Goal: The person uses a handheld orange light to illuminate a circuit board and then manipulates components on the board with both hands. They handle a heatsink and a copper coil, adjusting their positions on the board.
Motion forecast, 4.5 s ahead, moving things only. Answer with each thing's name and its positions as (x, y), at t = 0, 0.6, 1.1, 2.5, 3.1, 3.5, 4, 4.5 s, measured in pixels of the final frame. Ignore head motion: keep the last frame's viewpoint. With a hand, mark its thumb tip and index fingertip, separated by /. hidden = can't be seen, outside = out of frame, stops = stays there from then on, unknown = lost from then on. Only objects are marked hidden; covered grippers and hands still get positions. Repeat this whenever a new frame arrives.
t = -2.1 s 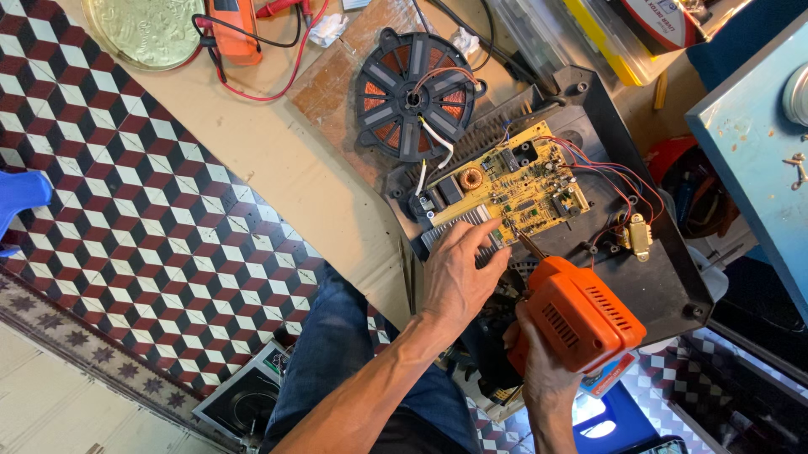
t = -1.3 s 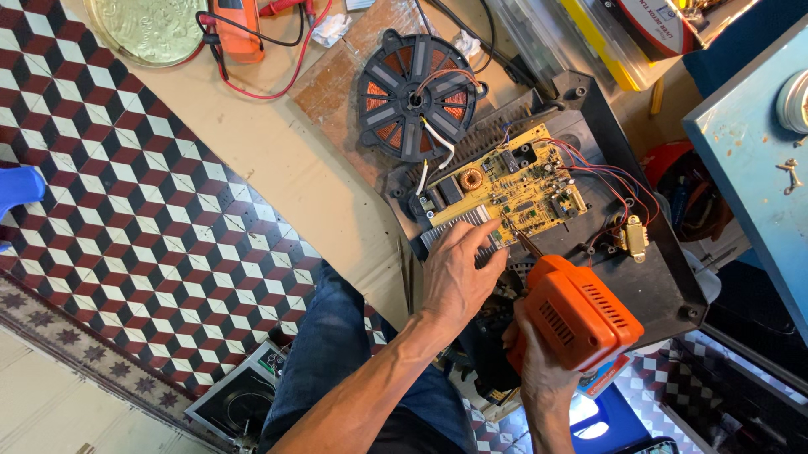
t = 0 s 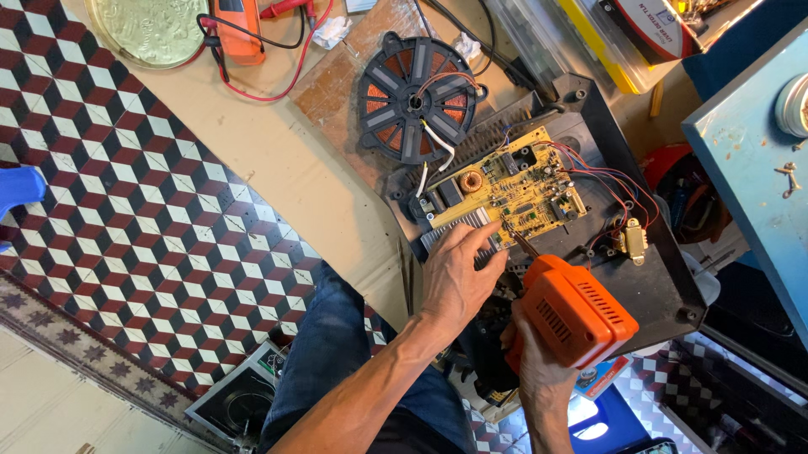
left hand: (505, 256)/(495, 224) (505, 254)/(495, 223) (505, 256)/(495, 224) (503, 258)/(494, 226) (500, 256)/(492, 228) (495, 256)/(487, 228) (493, 251)/(486, 226) (492, 231)/(489, 229)

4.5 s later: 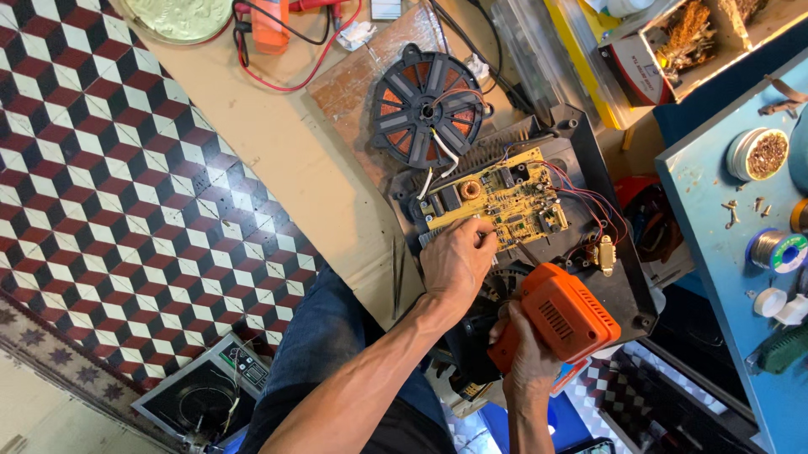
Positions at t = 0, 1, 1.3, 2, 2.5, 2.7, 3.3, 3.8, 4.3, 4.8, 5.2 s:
orange soldering gun: (563, 313) (559, 310) (558, 309) (558, 311) (563, 312) (563, 311) (579, 323) (622, 393) outside outside outside
small black headlamp: (800, 216) (800, 216) (800, 216) (800, 216) (800, 216) (800, 216) (800, 216) (800, 216) (800, 216) (800, 216) (780, 241)
left hand: (492, 233)/(488, 232) (493, 233)/(488, 230) (493, 232)/(487, 230) (495, 232)/(488, 232) (495, 234)/(489, 231) (496, 234)/(489, 231) (493, 235)/(484, 229) (466, 243)/(456, 246) (792, 378)/outside outside outside
right hand: (514, 307)/(519, 299) (510, 307)/(511, 304) (510, 308)/(512, 303) (509, 309)/(512, 306) (513, 310)/(516, 302) (514, 308)/(516, 302) (529, 315)/(533, 306) (570, 363)/(581, 353) (602, 416)/(610, 410) outside/(669, 453) outside

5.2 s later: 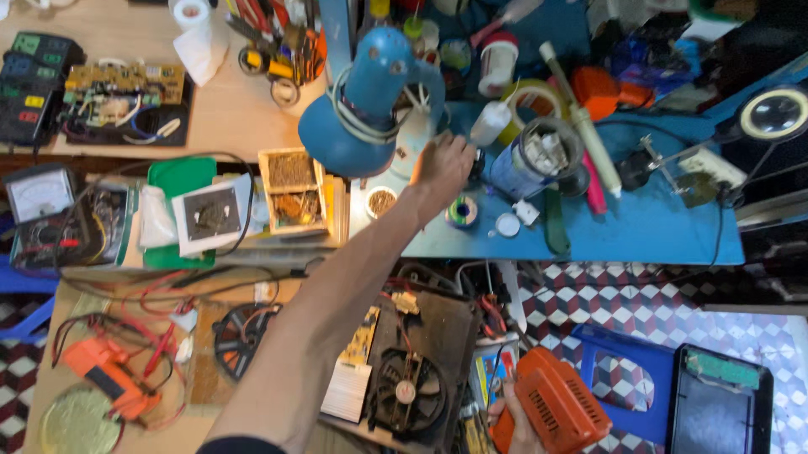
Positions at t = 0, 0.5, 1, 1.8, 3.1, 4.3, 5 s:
orange soldering gun: (555, 402) (536, 409) (440, 388) (375, 378) (395, 372) (392, 378) (396, 379)
small black headlamp: (471, 168) (460, 178) (276, 364) (289, 360) (309, 301) (289, 324) (289, 324)
left hand: (461, 169)/(466, 156) (451, 199)/(444, 167) (258, 374)/(252, 373) (264, 372)/(259, 365) (298, 304)/(291, 293) (277, 361)/(278, 357) (313, 363)/(306, 367)
right hand: (533, 367)/(558, 350) (488, 398)/(496, 383) (403, 405)/(406, 395) (349, 405)/(356, 388) (365, 395)/(370, 384) (363, 400)/(363, 394) (368, 404)/(366, 397)

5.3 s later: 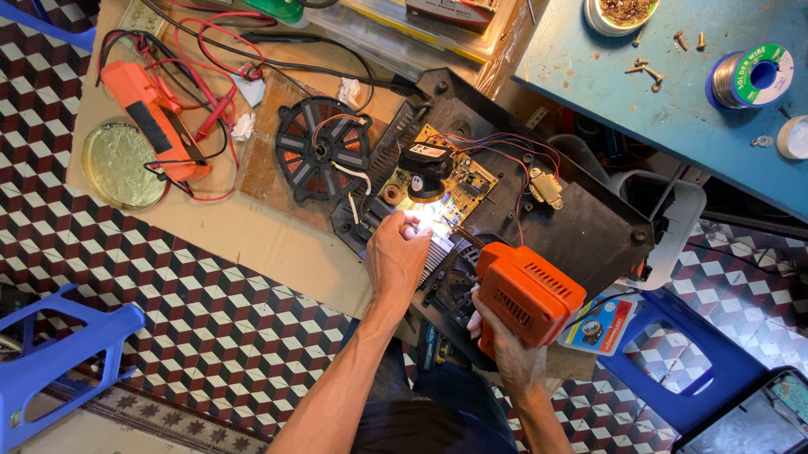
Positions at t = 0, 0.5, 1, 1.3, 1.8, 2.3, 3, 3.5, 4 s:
orange soldering gun: (525, 294) (526, 293) (524, 294) (525, 292) (525, 290) (524, 288) (533, 285) (536, 275) (527, 271)
left hand: (430, 229)/(417, 227) (432, 231)/(418, 225) (428, 232)/(417, 224) (428, 228)/(414, 224) (424, 231)/(415, 228) (432, 231)/(417, 228) (432, 244)/(425, 235) (434, 248)/(427, 251) (440, 253)/(431, 248)
right hand: (481, 306)/(480, 293) (482, 306)/(479, 293) (479, 308)/(476, 296) (480, 311)/(473, 296) (479, 300)/(477, 290) (478, 299)/(477, 291) (482, 296)/(488, 281) (489, 287)/(498, 272) (480, 287)/(489, 272)

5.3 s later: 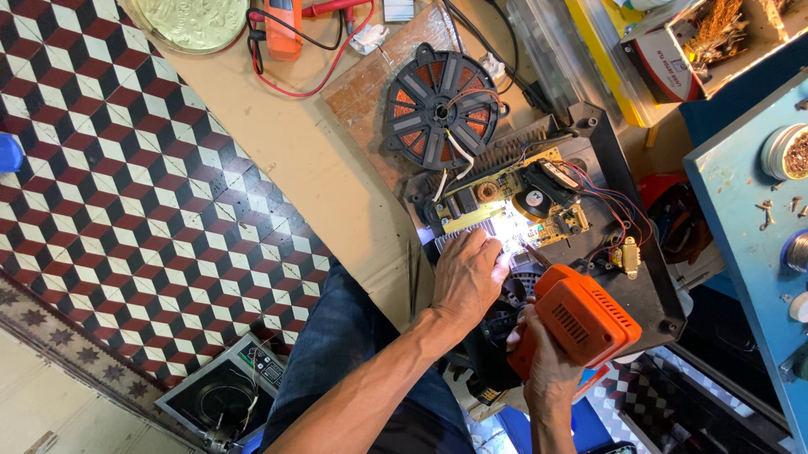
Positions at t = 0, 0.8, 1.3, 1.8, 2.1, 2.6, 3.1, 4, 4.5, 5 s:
left hand: (507, 264)/(498, 256) (508, 259)/(497, 253) (504, 240)/(492, 227) (509, 241)/(494, 227) (509, 243)/(493, 224) (511, 236)/(492, 217) stops

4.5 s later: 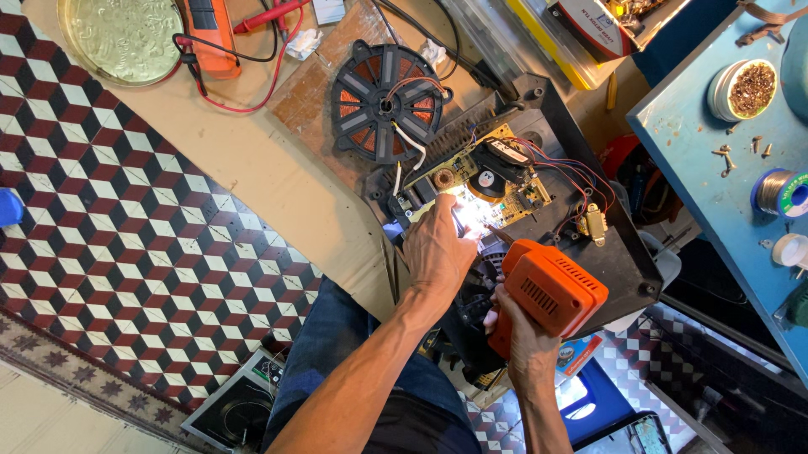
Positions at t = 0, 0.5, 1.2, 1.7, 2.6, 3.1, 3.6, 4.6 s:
orange soldering gun: (550, 289) (549, 288) (549, 288) (550, 288) (554, 290) (555, 291) (658, 373) outside
left hand: (471, 225)/(454, 207) (473, 230)/(454, 207) (471, 229)/(454, 204) (474, 233)/(454, 205) (473, 231)/(452, 206) (473, 230)/(452, 204) (472, 245)/(450, 220) (471, 234)/(450, 206)
right hand: (501, 294)/(505, 281) (499, 291)/(503, 281) (499, 292)/(503, 281) (499, 291)/(504, 280) (503, 293)/(506, 282) (503, 292)/(505, 282) (606, 345)/(594, 353) outside

